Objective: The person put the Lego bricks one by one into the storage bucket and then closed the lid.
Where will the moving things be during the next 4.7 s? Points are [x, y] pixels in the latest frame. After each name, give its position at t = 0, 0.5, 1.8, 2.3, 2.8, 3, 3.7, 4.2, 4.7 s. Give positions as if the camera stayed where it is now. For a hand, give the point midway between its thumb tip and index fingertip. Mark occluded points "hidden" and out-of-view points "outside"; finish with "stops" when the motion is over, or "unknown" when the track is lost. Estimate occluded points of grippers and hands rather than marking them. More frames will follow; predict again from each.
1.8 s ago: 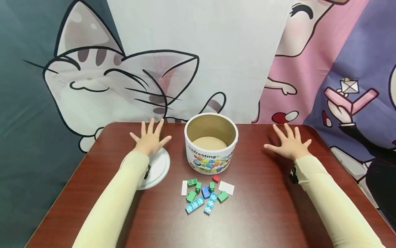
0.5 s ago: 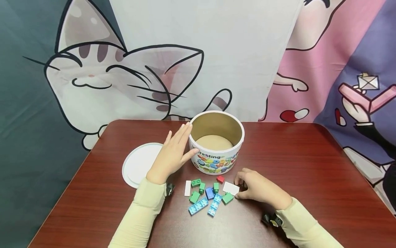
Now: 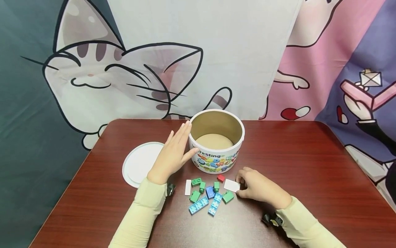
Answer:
wide white Lego plate: [231, 185] [234, 182] [236, 171] [237, 164] [225, 132] [219, 127] [214, 130] [209, 138] [204, 146]
right hand: [240, 189] [241, 185] [244, 174] [245, 167] [233, 137] [226, 131] [216, 128] [217, 122] [225, 142]

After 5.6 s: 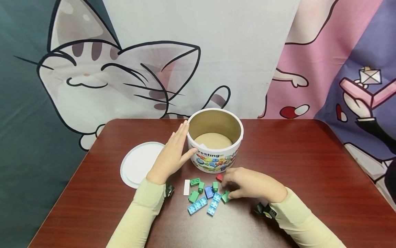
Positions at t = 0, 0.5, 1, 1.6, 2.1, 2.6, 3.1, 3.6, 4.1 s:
green Lego brick: [226, 196] [227, 197] [227, 198] [227, 190] [221, 176] [223, 155] [217, 133] [212, 126] [206, 142]
right hand: [226, 195] [227, 199] [227, 199] [228, 192] [222, 181] [226, 160] [220, 138] [214, 129] [217, 124]

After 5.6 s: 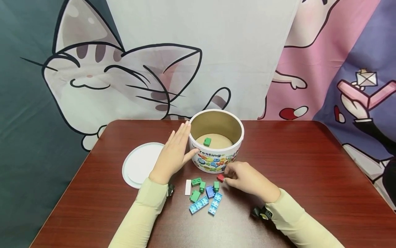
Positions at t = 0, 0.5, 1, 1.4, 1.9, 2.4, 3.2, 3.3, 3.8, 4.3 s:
small red Lego brick: [221, 178] [221, 178] [220, 177] [220, 176] [220, 175] [219, 170] [222, 136] [220, 130] [213, 120] [213, 146]
right hand: [224, 180] [224, 182] [224, 181] [224, 181] [224, 180] [222, 176] [224, 142] [223, 136] [216, 124] [219, 123]

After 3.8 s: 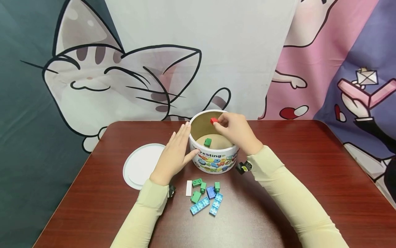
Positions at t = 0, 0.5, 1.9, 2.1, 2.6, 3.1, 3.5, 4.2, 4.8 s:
small red Lego brick: [213, 121] [213, 147] stops
long light blue Lego brick: [216, 205] [216, 205] [216, 205] [216, 205] [216, 204] [215, 203] [216, 199] [213, 178] [212, 148]
right hand: [216, 124] [219, 123] [222, 195] [221, 204] [219, 209] [219, 205] [220, 204] [215, 181] [216, 152]

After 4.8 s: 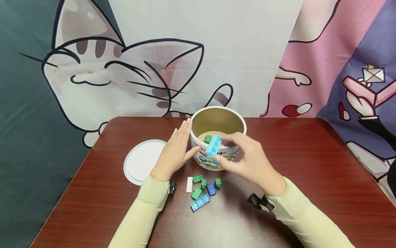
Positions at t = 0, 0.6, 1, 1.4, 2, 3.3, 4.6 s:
long light blue Lego brick: [213, 146] [212, 124] [215, 126] [218, 139] stops
right hand: [218, 150] [215, 129] [219, 127] [223, 122] [224, 154] [220, 185] [219, 181]

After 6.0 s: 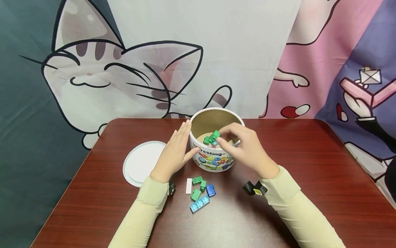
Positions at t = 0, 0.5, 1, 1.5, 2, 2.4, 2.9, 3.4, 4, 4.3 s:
green stepped Lego brick: [214, 136] [210, 126] [212, 123] [211, 134] stops
right hand: [218, 140] [212, 127] [213, 124] [216, 123] [214, 154] [210, 176] [212, 187] [213, 193] stops

